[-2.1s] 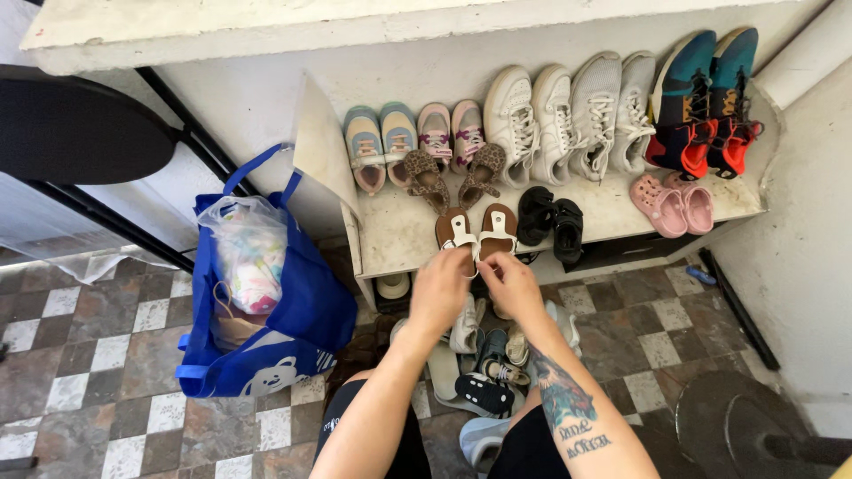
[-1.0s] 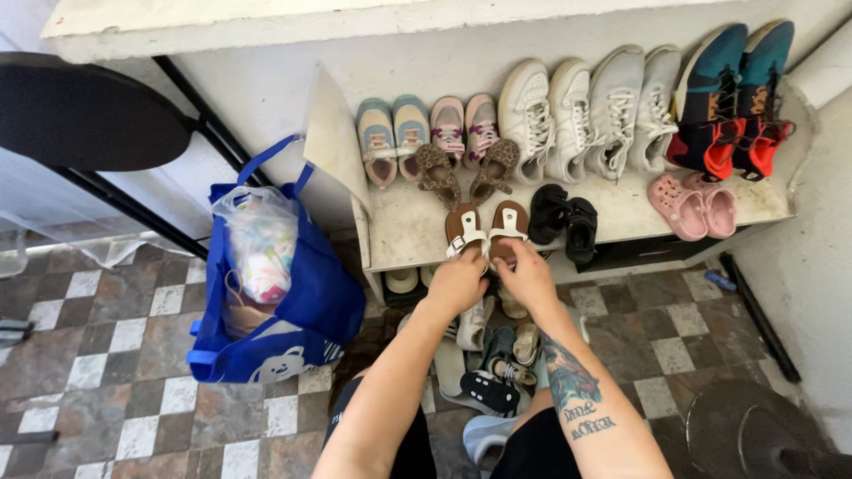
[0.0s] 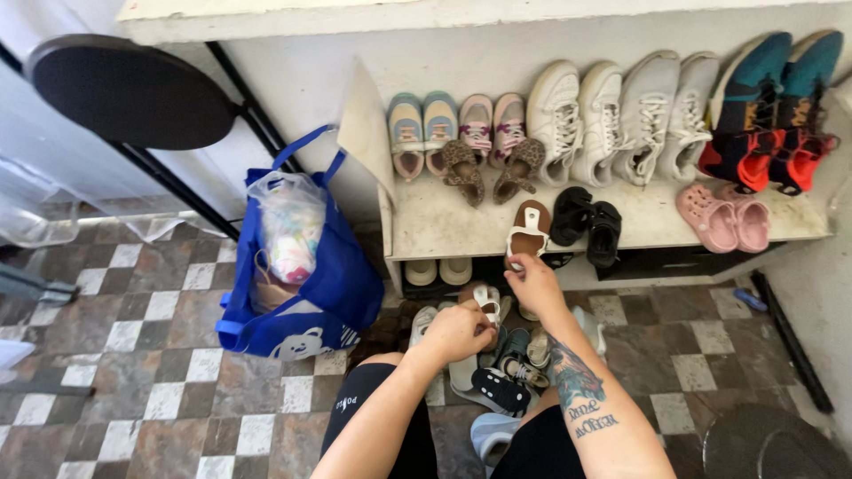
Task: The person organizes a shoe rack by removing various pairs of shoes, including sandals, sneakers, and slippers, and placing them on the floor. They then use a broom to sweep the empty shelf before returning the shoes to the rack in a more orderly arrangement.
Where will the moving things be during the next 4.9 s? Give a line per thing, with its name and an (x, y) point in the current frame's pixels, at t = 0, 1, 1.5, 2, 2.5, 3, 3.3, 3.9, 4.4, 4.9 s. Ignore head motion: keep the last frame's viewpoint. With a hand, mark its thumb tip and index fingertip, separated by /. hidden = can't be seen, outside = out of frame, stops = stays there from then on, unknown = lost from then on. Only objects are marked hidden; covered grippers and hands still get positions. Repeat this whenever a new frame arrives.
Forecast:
small black strap shoe: (571, 216) (571, 216) (571, 216) (571, 216) (571, 216) (579, 212) (566, 233) (549, 279) (491, 319) hidden
small black strap shoe: (603, 234) (603, 234) (603, 234) (603, 234) (603, 234) (614, 230) (612, 234) (614, 243) (600, 260) (561, 297)
left hand: (490, 333)/(484, 329) (493, 290)/(493, 268) (479, 294)/(477, 272) (514, 296)/(516, 267) (568, 269)/(570, 249) (572, 263)/(577, 247) (572, 280)/(573, 265) (542, 333)/(544, 324) (499, 350)/(499, 338) (493, 327)/(493, 295)
right hand: (506, 273)/(511, 260) (520, 294)/(520, 284) (505, 284)/(507, 274) (541, 276)/(552, 256) (591, 277)/(612, 253) (586, 278)/(600, 254) (579, 280)/(591, 255) (583, 277)/(590, 261) (584, 292)/(586, 286) (563, 314)/(560, 310)

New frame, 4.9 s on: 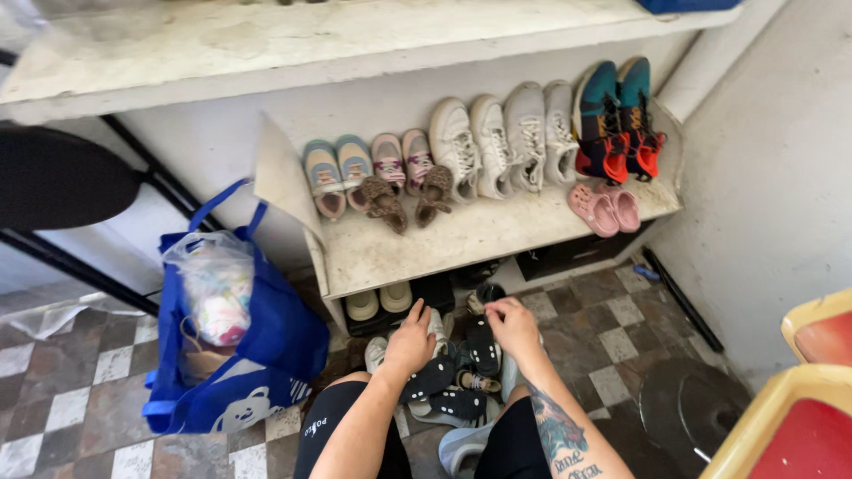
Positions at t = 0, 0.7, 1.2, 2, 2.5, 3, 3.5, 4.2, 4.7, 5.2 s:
left hand: (433, 338)/(427, 308) (398, 316)/(387, 286) (428, 342)/(421, 294) (551, 400)/(543, 270) (772, 185)/(734, 103) (740, 80)/(720, 41) (747, 43)/(740, 15) (644, 174)/(636, 155) (619, 199)/(615, 186) (625, 188)/(624, 171)
right hand: (491, 311)/(488, 307) (418, 289)/(418, 272) (589, 284)/(586, 248) outside outside outside outside (685, 167)/(688, 157) (632, 192)/(631, 176) (653, 187)/(653, 183)

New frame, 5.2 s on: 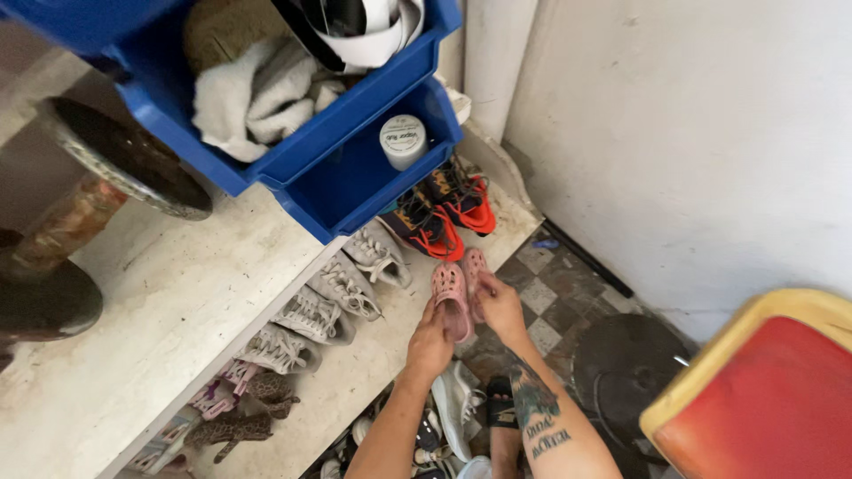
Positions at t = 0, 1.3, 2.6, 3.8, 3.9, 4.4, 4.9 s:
small pink clog: (451, 299) (459, 351) stops
small pink clog: (477, 277) hidden (490, 350) stops
teal and orange sneaker: (425, 226) (425, 226) (430, 234) (416, 342) (447, 331) (467, 344) (554, 452)
teal and orange sneaker: (462, 198) (462, 198) (485, 226) (545, 314) (511, 317) (540, 331) (638, 455)
left hand: (447, 332)/(441, 302) (452, 346)/(433, 316) (434, 271)/(426, 266) (407, 370)/(403, 367) (428, 376)/(425, 367) (426, 432)/(431, 397) outside
right hand: (481, 292)/(482, 276) (492, 323)/(502, 293) (493, 239)/(494, 239) (534, 326)/(548, 313) (504, 346)/(515, 327) (514, 402)/(529, 359) outside

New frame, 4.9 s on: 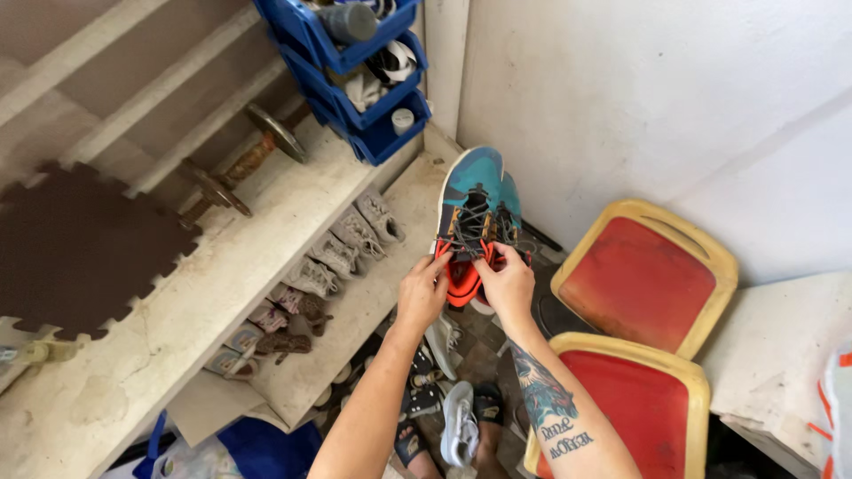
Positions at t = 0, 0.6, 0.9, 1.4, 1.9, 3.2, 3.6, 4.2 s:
teal and orange sneaker: (467, 224) (480, 212) (455, 223) (349, 272) (109, 361) (78, 378) (70, 380) (141, 355)
teal and orange sneaker: (503, 226) (518, 210) (508, 238) (398, 249) (151, 326) (143, 346) (151, 341) (203, 332)
left hand: (443, 274)/(447, 253) (460, 271)/(461, 250) (442, 275)/(438, 255) (361, 328)/(351, 311) (146, 399)/(136, 384) (215, 412)/(203, 417) (211, 414)/(198, 408) (128, 364)/(137, 368)
right hand: (476, 257)/(492, 245) (497, 257)/(507, 238) (523, 248)/(515, 236) (410, 292)/(406, 277) (171, 345)/(169, 325) (185, 356)/(194, 344) (192, 353)/(201, 340) (192, 310)/(227, 285)

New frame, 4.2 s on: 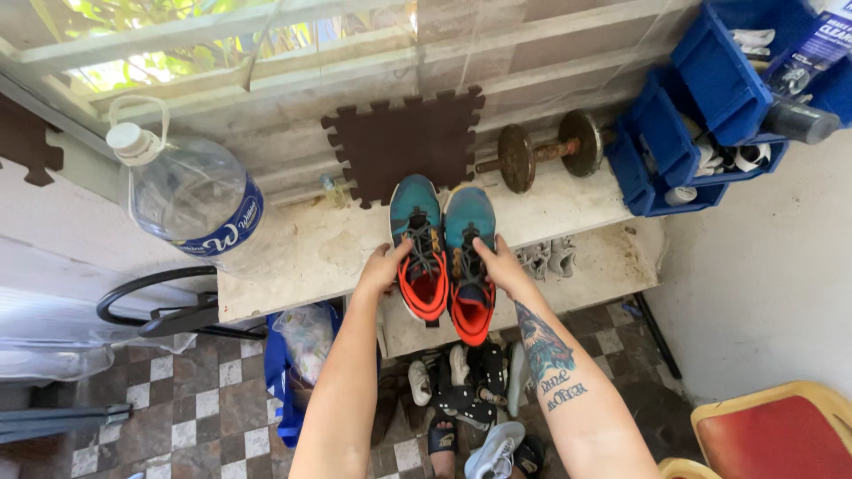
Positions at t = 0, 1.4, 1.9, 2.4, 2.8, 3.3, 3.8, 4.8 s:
teal and orange sneaker: (419, 246) (703, 305) (739, 289) (770, 274) (781, 279) (716, 289) (688, 341) (837, 453)
teal and orange sneaker: (470, 262) (831, 327) outside outside outside (847, 353) (779, 386) outside
left hand: (407, 246)/(388, 247) (749, 300)/(728, 276) (786, 289)/(767, 257) (823, 265)/(805, 237) (814, 268)/(790, 241) (761, 282)/(746, 258) (738, 330)/(721, 328) (846, 458)/(832, 452)
right hand: (477, 242)/(491, 236) (830, 355)/outside outside outside outside outside (827, 406)/(798, 391) (813, 478)/(805, 470)

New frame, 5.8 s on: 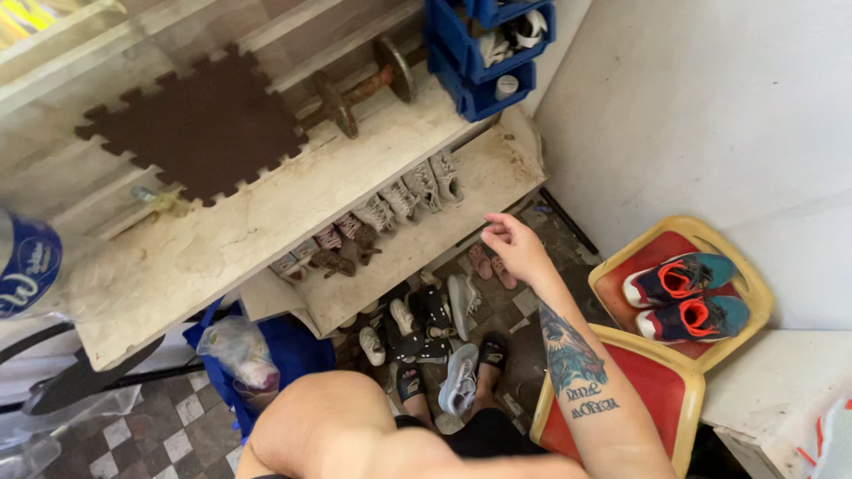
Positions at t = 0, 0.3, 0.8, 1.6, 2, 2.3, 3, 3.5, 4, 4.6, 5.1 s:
left hand: (573, 457)/(610, 419) outside outside (379, 403)/(361, 365) (324, 462)/(289, 438) outside outside outside outside outside outside
right hand: (486, 237)/(486, 219) (437, 249)/(438, 231) (431, 276)/(433, 256) (486, 352)/(482, 330) (406, 387)/(398, 356) (323, 432)/(309, 404) outside outside outside outside outside

